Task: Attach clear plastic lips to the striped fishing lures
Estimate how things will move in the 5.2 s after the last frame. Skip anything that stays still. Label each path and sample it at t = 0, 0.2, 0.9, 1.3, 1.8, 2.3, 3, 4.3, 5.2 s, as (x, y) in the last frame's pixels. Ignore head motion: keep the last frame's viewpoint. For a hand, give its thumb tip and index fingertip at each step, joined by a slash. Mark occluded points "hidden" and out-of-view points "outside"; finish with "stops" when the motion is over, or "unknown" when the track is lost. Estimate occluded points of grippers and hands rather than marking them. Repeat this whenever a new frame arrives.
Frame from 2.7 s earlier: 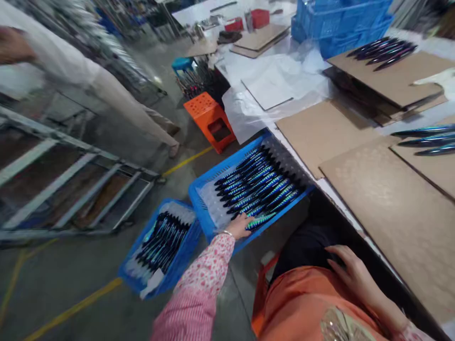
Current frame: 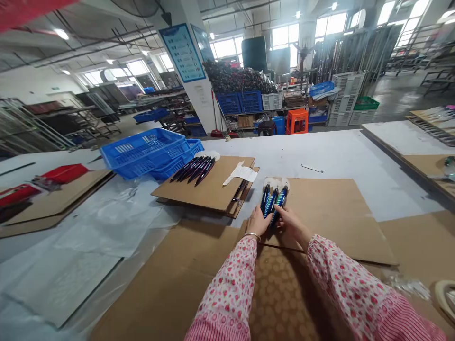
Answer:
blue-green striped lure with clear lip: (265, 201) (269, 213) outside outside outside outside outside outside outside
blue-green striped lure with clear lip: (272, 202) (279, 215) outside outside outside outside outside outside outside
blue-green striped lure with clear lip: (281, 200) (288, 212) outside outside outside outside outside (372, 340) outside
roll of masking tape: (447, 299) (447, 299) (447, 299) outside (435, 281) (435, 315) outside outside outside
small strip of masking tape: hidden hidden hidden hidden hidden hidden outside (296, 285) outside
left hand: (272, 213)/(263, 206) (280, 230)/(267, 218) outside outside outside outside outside (291, 282)/(284, 275) outside
right hand: (272, 205)/(274, 208) (277, 222)/(280, 222) outside outside outside outside outside outside outside

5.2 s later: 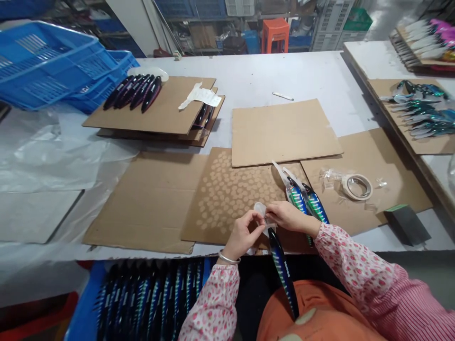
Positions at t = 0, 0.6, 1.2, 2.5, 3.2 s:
blue-green striped lure with clear lip: (279, 260) (279, 262) (276, 261) (278, 261) (253, 238)
left hand: (264, 224)/(263, 223) (261, 218)/(260, 212) (259, 219)/(257, 216) (258, 219)/(255, 209) (261, 243)/(247, 221)
right hand: (267, 215)/(268, 219) (267, 219)/(268, 220) (266, 215)/(264, 213) (263, 218)/(265, 220) (266, 230)/(260, 215)

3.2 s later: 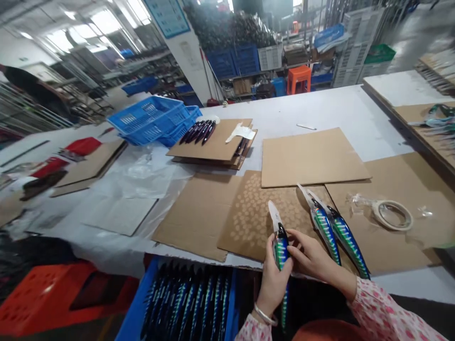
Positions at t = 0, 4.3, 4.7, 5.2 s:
blue-green striped lure with clear lip: (281, 251) (236, 225) stops
roll of masking tape: (392, 215) (397, 201) (365, 220) (351, 239)
left hand: (288, 258)/(275, 235) (292, 245)/(282, 241) (343, 240)/(336, 218) (330, 245)/(334, 242)
right hand: (292, 245)/(286, 231) (395, 210)/(394, 210) (368, 238)/(369, 243) (353, 259)/(358, 265)

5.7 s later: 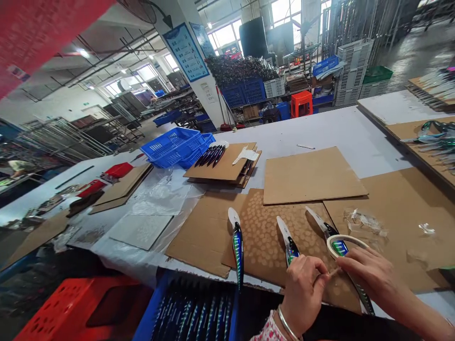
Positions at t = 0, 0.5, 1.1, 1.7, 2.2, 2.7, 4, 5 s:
blue-green striped lure with clear lip: (291, 250) (291, 250) (291, 250) (300, 283) (298, 289) (298, 288) (296, 290) (298, 295)
roll of masking tape: (348, 249) (340, 248) (379, 226) (379, 233) stops
small strip of masking tape: (333, 273) (339, 267) (276, 225) (285, 244) (293, 261) hidden hidden hidden
left hand: (322, 277)/(325, 278) (324, 275)/(330, 283) (273, 228)/(271, 229) (287, 242)/(285, 242) (286, 258)/(287, 257) (285, 247)/(287, 247) (280, 249)/(282, 236) (284, 247)/(284, 242)
right hand: (347, 271)/(337, 265) (356, 256)/(349, 254) (378, 241)/(366, 227) (303, 286)/(297, 282) (289, 248)/(289, 250) (288, 244)/(291, 250) (288, 249)/(287, 253) (291, 270)/(291, 259)

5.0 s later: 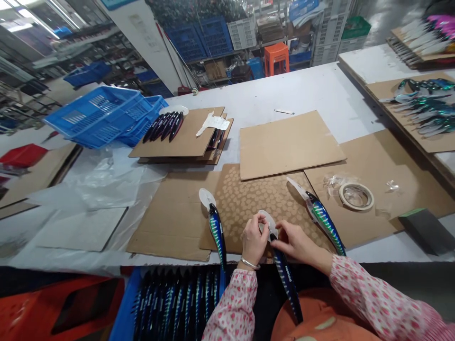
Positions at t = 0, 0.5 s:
blue-green striped lure with clear lip: (282, 267) (253, 230)
left hand: (266, 223)/(266, 218) (258, 247)/(257, 227)
right hand: (274, 244)/(274, 233) (266, 232)/(259, 219)

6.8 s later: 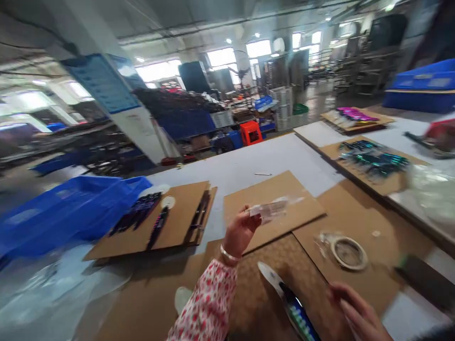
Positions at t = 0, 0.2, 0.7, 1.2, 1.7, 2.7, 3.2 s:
white paper slip with tape: (270, 209) (355, 285) outside outside outside outside outside
left hand: (254, 208)/(253, 210) (322, 274)/(319, 273) outside outside outside outside outside
right hand: (338, 299)/(329, 285) (405, 331)/(365, 277) outside outside outside outside outside/(452, 338)

